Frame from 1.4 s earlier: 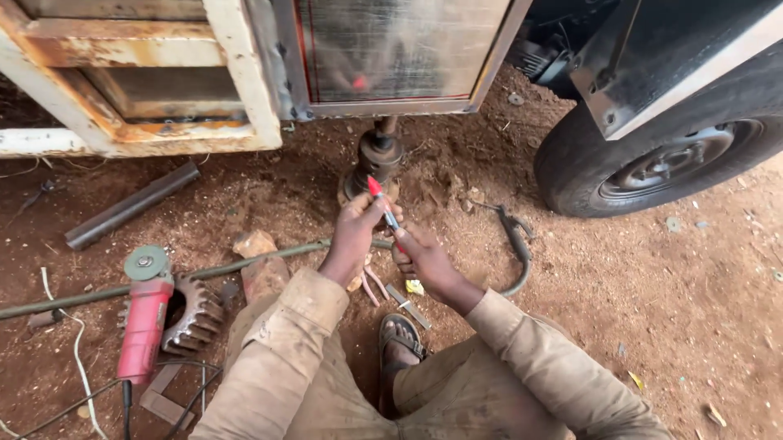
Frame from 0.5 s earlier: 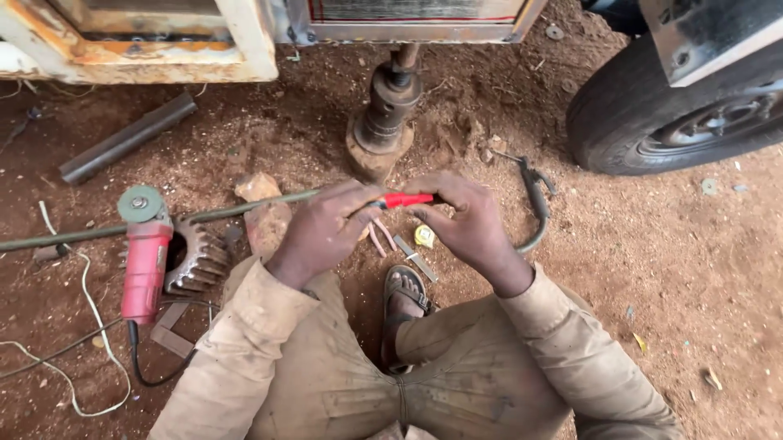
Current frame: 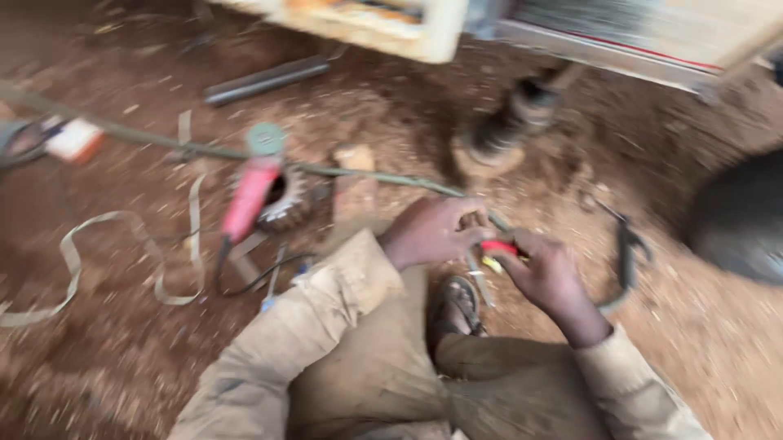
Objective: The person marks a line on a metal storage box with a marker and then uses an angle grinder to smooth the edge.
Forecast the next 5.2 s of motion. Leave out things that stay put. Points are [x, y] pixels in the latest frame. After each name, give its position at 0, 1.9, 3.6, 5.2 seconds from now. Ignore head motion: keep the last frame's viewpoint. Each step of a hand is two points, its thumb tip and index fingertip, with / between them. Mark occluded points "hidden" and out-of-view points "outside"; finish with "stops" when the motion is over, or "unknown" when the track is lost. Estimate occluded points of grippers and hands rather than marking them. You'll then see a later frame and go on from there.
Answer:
red permanent marker: [480, 244] [526, 374] [547, 319] [573, 368]
red marker cap: [500, 248] [566, 372] [572, 331] hidden
left hand: [480, 231]/[478, 220] [377, 419]/[380, 390] [328, 304]/[336, 296] unknown
right hand: [491, 256]/[494, 241] [572, 334]/[537, 338] [461, 386]/[461, 313] outside

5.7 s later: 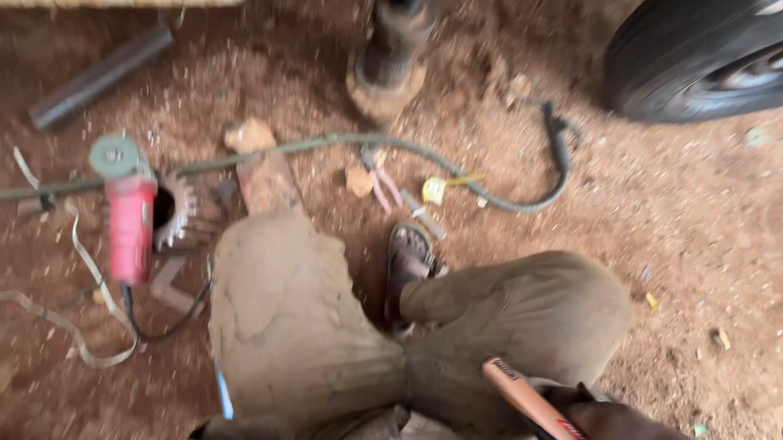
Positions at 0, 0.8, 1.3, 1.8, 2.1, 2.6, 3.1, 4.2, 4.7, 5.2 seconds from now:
red permanent marker: [491, 361] [463, 348] [407, 317] [414, 301] [422, 298] [601, 312] [454, 260] [489, 118] [503, 152] [490, 157]
red marker cap: hidden [499, 339] [448, 316] [438, 299] [451, 294] [398, 308] [463, 249] [401, 45] [406, 114] [414, 143]

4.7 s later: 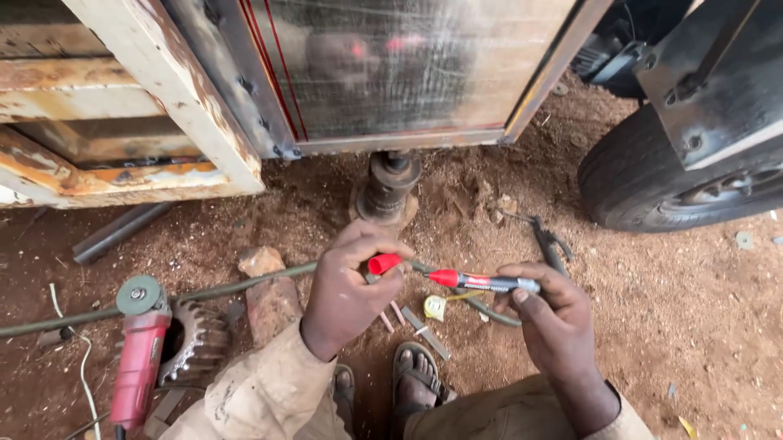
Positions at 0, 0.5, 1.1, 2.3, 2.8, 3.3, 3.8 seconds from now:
red permanent marker: [485, 282] [466, 302] [455, 303] [433, 320] [468, 307] [492, 315] [471, 328]
red marker cap: [384, 263] [395, 285] [413, 300] hidden [440, 317] [497, 362] [477, 371]
left hand: [396, 271]/[407, 254] [392, 290]/[417, 259] [430, 321]/[426, 304] [455, 354]/[447, 309] [446, 382]/[424, 292] outside/[423, 422] outside/[396, 424]
right hand: [518, 293]/[505, 270] [497, 311]/[494, 293] [469, 319]/[466, 291] [432, 343]/[422, 311] [459, 317]/[469, 303] [479, 304]/[489, 308] [458, 318]/[475, 319]

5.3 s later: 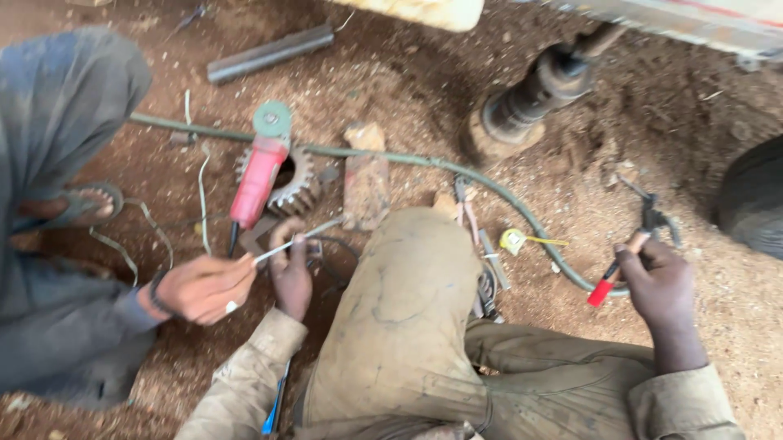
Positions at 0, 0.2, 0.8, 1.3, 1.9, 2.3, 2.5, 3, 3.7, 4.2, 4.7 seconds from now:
red permanent marker: [621, 259] [625, 256] [601, 249] outside outside outside outside outside outside outside outside
red marker cap: [599, 292] [600, 291] [579, 279] [782, 117] outside outside outside outside outside outside outside
thin gray welding rod: [294, 242] [300, 234] [446, 109] outside outside outside outside outside outside outside outside
left hand: [305, 240]/[297, 223] [309, 228]/[316, 222] [453, 125]/[454, 109] outside outside outside outside outside outside outside outside
right hand: [623, 247]/[623, 255] [624, 249]/[625, 255] [598, 241]/[597, 244] outside outside outside outside outside outside outside outside

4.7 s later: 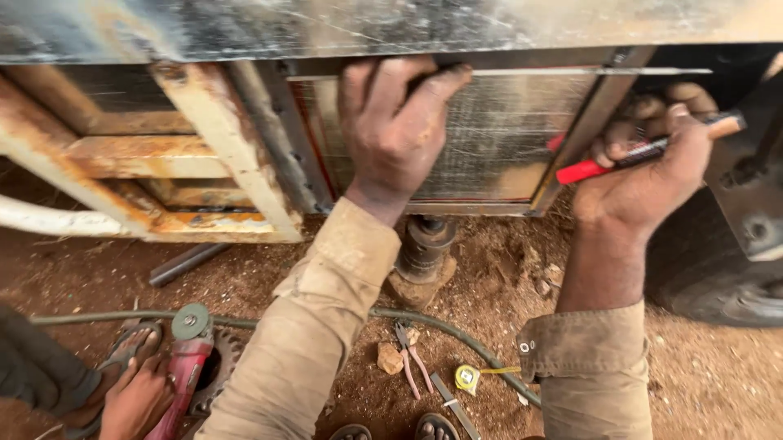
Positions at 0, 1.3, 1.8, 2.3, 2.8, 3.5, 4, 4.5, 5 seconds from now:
red permanent marker: [663, 145] [531, 240] [488, 320] [548, 261] [496, 261] [542, 172] [516, 139] [510, 136] [579, 134]
red marker cap: [579, 171] [498, 263] [451, 375] stops
thin gray welding rod: [499, 72] [491, 66] [501, 62] [496, 58] [480, 58] [478, 64] [484, 68] stops
left hand: [447, 75]/[454, 72] [452, 72]/[461, 76] [458, 57]/[470, 56] [452, 63]/[465, 53] [442, 65]/[445, 35] [444, 62]/[443, 59] [446, 71]/[448, 68] [450, 71]/[453, 66] [445, 69]/[449, 71]
right hand: [684, 108]/[671, 103] [532, 241]/[518, 235] [487, 310]/[479, 314] [531, 250]/[530, 250] [507, 265]/[500, 240] [545, 180]/[555, 158] [509, 154]/[528, 127] [501, 151]/[518, 127] [576, 143]/[593, 124]

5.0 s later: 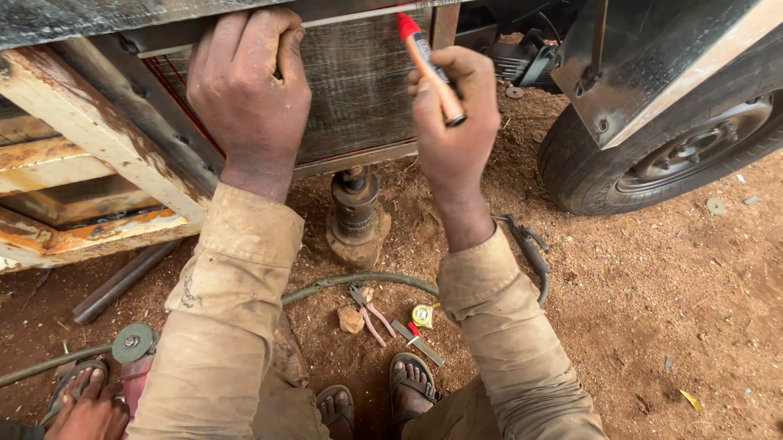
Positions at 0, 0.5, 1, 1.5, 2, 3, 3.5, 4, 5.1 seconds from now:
red permanent marker: [429, 68] [457, 76] [404, 135] [410, 135] [391, 132] [174, 108] [225, 92] [311, 118] [270, 90]
thin gray welding rod: [330, 20] [330, 21] [330, 22] [335, 19] [334, 16] [336, 24] [335, 19] [349, 12] [320, 16]
left hand: [289, 30]/[291, 30] [287, 31]/[288, 29] [272, 37]/[292, 11] [292, 70]/[305, 36] [313, 108]/[307, 36] [240, 108]/[306, 44] [281, 110]/[316, 104] [341, 103]/[313, 73] [339, 104]/[290, 26]
right hand: [430, 78]/[437, 56] [458, 91]/[467, 68] [406, 143]/[412, 125] [413, 141]/[421, 126] [392, 139]/[401, 127] [220, 150]/[162, 116] [255, 134]/[216, 98] [324, 131]/[314, 119] [330, 148]/[327, 133]

